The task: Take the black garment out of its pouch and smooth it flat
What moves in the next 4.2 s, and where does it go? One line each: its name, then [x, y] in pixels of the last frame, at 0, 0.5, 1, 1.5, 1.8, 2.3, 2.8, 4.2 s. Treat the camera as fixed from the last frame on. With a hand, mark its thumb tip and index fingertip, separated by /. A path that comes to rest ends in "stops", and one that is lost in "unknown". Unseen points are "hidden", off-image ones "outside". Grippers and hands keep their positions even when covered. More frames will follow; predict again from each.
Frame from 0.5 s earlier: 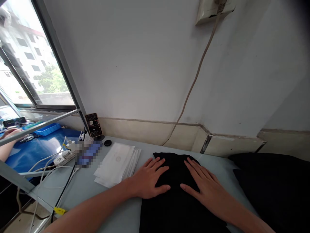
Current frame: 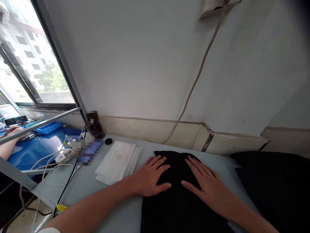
black garment: [177, 197] [177, 197] [177, 197] [178, 198] [180, 197] [179, 189] [181, 186] [179, 194]
left hand: [173, 188]/[172, 165] [173, 189]/[172, 165] [173, 191]/[172, 165] [174, 193]/[172, 164] [169, 178]/[171, 168] [171, 184]/[168, 168] [172, 201]/[170, 164] [167, 178]/[162, 172]
right hand: [182, 181]/[184, 159] [182, 181]/[184, 160] [182, 181]/[184, 159] [183, 181]/[185, 159] [185, 176]/[187, 160] [183, 187]/[183, 163] [184, 188]/[185, 160] [188, 172]/[184, 160]

